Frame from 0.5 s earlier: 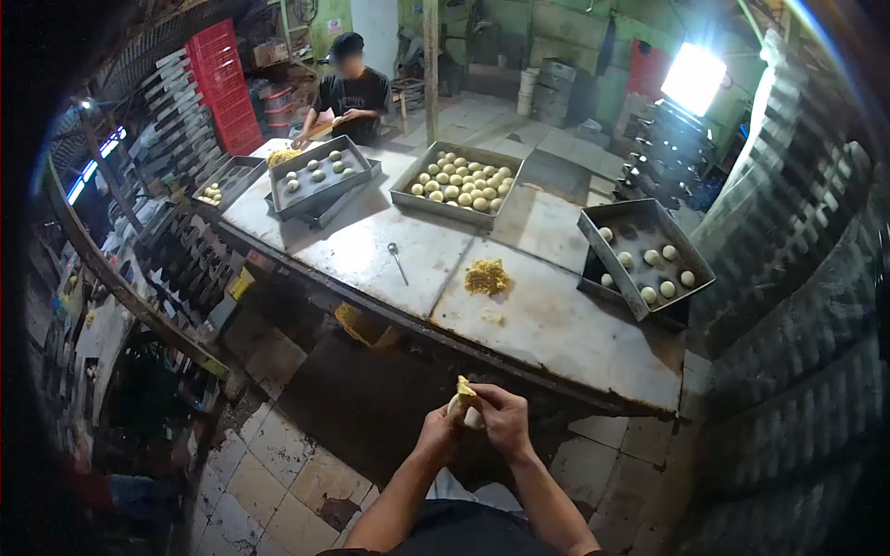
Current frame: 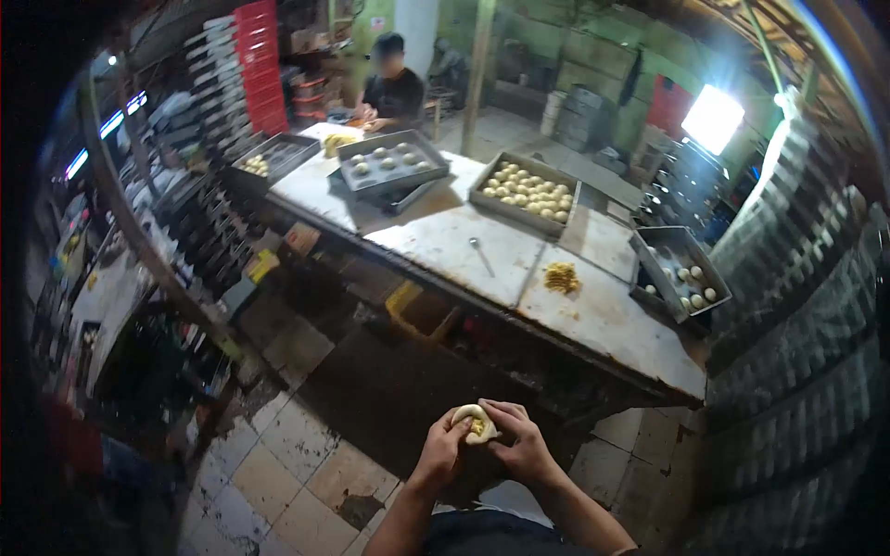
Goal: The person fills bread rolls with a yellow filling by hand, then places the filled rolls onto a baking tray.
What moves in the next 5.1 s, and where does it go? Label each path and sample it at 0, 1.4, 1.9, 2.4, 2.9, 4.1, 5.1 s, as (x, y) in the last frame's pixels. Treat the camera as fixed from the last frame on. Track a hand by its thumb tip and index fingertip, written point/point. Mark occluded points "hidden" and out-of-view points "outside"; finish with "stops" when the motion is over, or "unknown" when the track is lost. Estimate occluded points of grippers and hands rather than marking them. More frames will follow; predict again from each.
dough roll with yellow filling: (474, 424) (624, 355) (645, 309) (658, 274) (666, 248) stops
pale dough ball: hidden (538, 218) (538, 218) (538, 218) (551, 205) (640, 301) (637, 267)
pinch of yellow filling: hidden hidden hidden hidden (570, 257) (640, 295) hidden
left hand: (467, 414)/(479, 409) (652, 321)/(649, 328) (649, 249)/(647, 247) (587, 215)/(584, 212) (549, 205)/(546, 207) (631, 297)/(638, 300) (638, 258)/(638, 257)
right hand: (482, 445)/(485, 404) (659, 329)/(658, 324) (653, 247)/(648, 247) (661, 238)/(665, 232) (576, 269)/(573, 256) (649, 302)/(648, 294) (642, 261)/(642, 259)

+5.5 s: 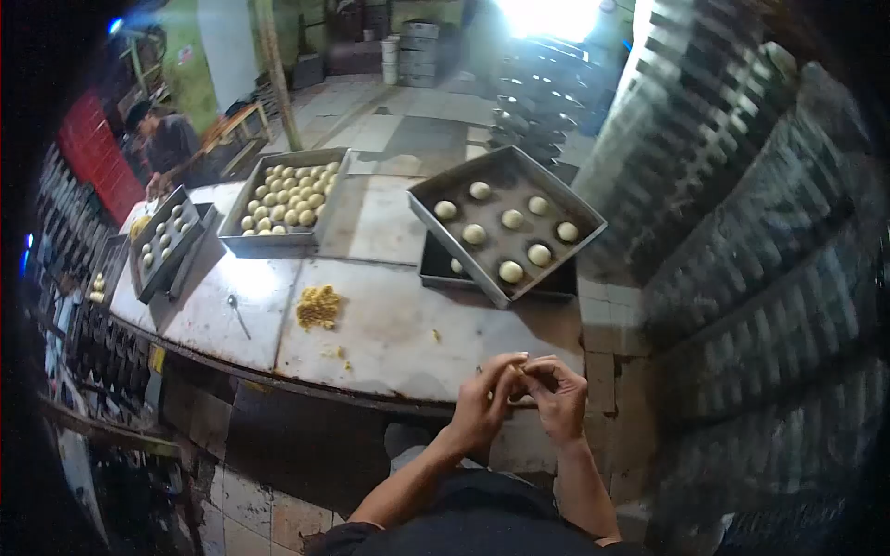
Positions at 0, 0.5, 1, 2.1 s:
pale dough ball: (519, 378) (541, 384) (440, 264) (494, 170)
left hand: (508, 369)/(517, 357) (539, 364)/(539, 373) (427, 241)/(435, 237) (439, 342)/(437, 327)
right hand: (520, 374)/(520, 369) (542, 379)/(540, 369) (444, 258)/(440, 258) (556, 485)/(557, 483)

